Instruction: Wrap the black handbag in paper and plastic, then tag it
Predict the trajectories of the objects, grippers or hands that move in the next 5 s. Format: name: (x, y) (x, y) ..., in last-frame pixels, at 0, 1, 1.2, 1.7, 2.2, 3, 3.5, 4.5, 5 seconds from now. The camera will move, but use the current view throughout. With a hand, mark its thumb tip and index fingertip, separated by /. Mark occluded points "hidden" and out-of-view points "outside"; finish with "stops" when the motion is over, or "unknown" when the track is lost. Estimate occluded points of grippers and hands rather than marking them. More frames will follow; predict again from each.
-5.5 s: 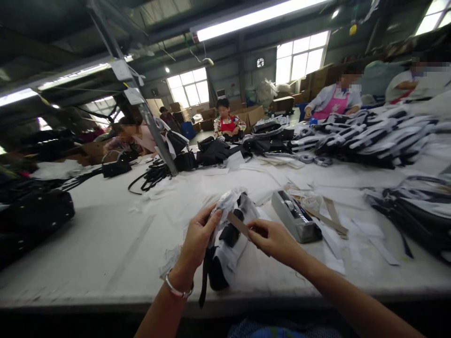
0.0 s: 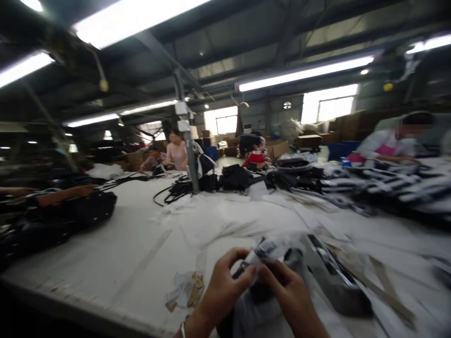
black handbag wrapped in white paper: (259, 291) (266, 280) (264, 279) (265, 283) (264, 282) (264, 282) (266, 275) (274, 277) (273, 280)
left hand: (254, 266)/(254, 257) (252, 258)/(249, 250) (252, 257)/(249, 249) (252, 254)/(243, 244) (252, 255)/(244, 244) (259, 264)/(253, 252) (256, 270)/(252, 256) (262, 282)/(257, 262) (259, 278)/(256, 262)

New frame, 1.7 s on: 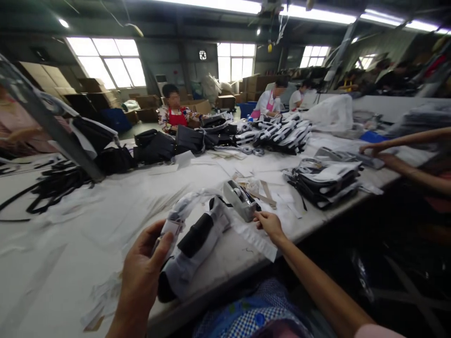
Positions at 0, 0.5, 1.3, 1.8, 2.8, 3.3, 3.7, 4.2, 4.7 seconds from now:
black handbag wrapped in white paper: (194, 244) (191, 245) (188, 247) (188, 240) (195, 239) (194, 242) (189, 245) (180, 249) (185, 249)
left hand: (171, 230)/(164, 222) (172, 231)/(166, 221) (181, 235)/(175, 225) (179, 242)/(174, 230) (185, 251)/(179, 234) (181, 249)/(177, 236) (179, 247)/(173, 237) (171, 254)/(158, 233) (154, 278)/(144, 256)
right hand: (252, 210)/(253, 217) (253, 216)/(253, 220) (180, 231)/(188, 244) (186, 240)/(187, 247) unknown

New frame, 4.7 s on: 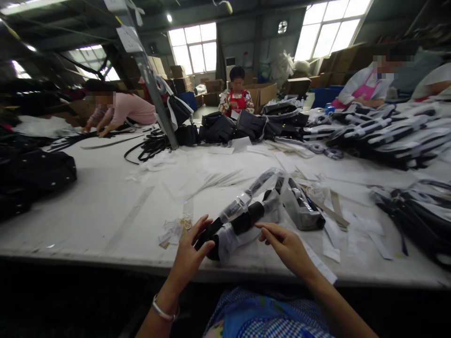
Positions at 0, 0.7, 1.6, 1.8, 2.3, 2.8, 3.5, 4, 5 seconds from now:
hang tags on a string: hidden (185, 227) (185, 227) (183, 221) (172, 190) (232, 199) (238, 218) (256, 211) (271, 255)
left hand: (213, 237)/(206, 217) (187, 215)/(185, 214) (191, 211)/(186, 215) (180, 194)/(178, 197) (175, 159)/(175, 153) (219, 162)/(219, 150) (239, 168)/(241, 157) (246, 173)/(248, 166) (227, 200)/(229, 197)
right hand: (263, 229)/(257, 225) (265, 250)/(259, 248) (257, 254)/(250, 257) (261, 245)/(254, 246) (218, 196)/(212, 183) (218, 203)/(217, 184) (251, 199)/(244, 194) (270, 195)/(261, 185) (255, 220)/(249, 225)

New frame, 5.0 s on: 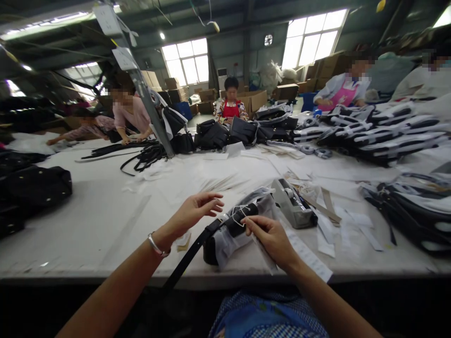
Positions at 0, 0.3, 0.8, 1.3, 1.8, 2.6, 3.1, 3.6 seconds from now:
hang tags on a string: (262, 252) (256, 261) (244, 255) (218, 235) (223, 247) (211, 229) (212, 234) (204, 222)
left hand: (220, 202)/(222, 200) (219, 222)/(218, 229) (223, 229)/(229, 223) (204, 217)/(203, 223) (203, 219)/(206, 226) (204, 221)/(211, 211) (214, 227)/(217, 218) (199, 218)/(194, 206)
right hand: (246, 220)/(242, 225) (236, 229)/(235, 241) (218, 231)/(215, 233) (225, 233)/(225, 225) (223, 254)/(215, 233) unknown

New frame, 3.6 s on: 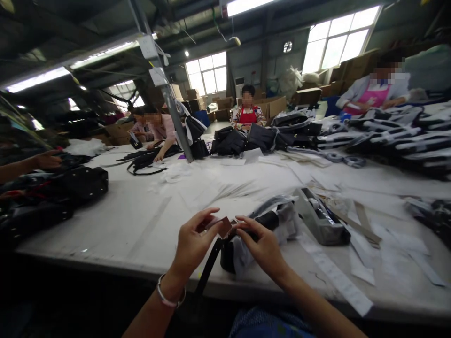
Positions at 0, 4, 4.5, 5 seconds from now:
coiled strap in plastic: hidden (333, 147) (309, 156) (300, 149)
right hand: (239, 231)/(237, 218) (322, 160)/(326, 155) (303, 167)/(303, 161) (269, 159)/(268, 162)

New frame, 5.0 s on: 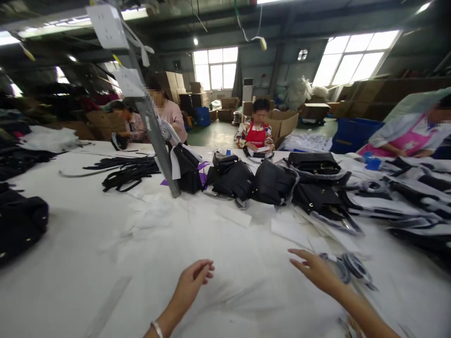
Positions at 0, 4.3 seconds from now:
right hand: (294, 259)/(288, 251) (241, 175)/(239, 170)

